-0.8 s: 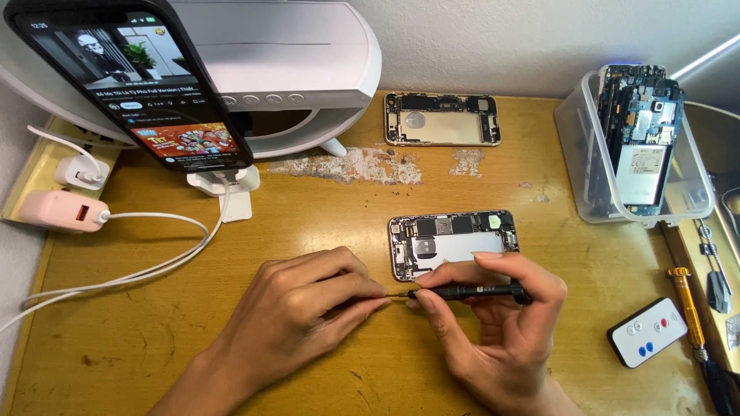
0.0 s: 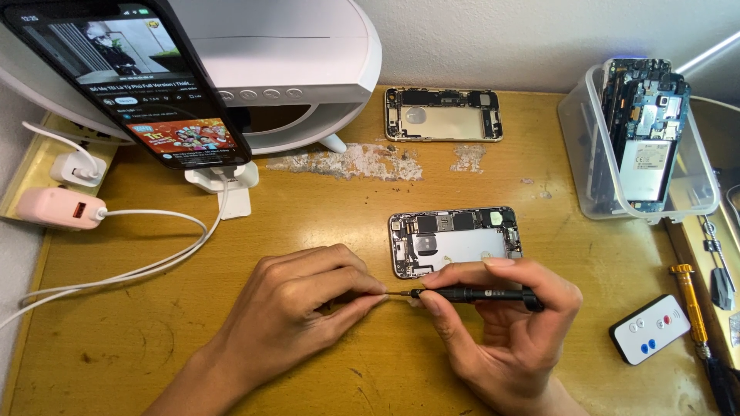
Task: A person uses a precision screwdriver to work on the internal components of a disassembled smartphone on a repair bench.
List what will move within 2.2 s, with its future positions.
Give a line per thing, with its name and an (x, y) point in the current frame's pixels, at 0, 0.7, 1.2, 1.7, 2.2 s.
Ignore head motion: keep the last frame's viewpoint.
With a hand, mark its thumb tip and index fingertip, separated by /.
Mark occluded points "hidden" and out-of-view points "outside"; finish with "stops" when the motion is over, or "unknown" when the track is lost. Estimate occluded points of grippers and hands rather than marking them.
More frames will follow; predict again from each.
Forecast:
black precision screwdriver: (472, 295) (480, 292) (486, 279) (485, 279) (447, 273)
right hand: (427, 300)/(498, 271) (432, 289)/(506, 268) (440, 277)/(509, 256) (441, 276)/(506, 261) (413, 277)/(445, 249)

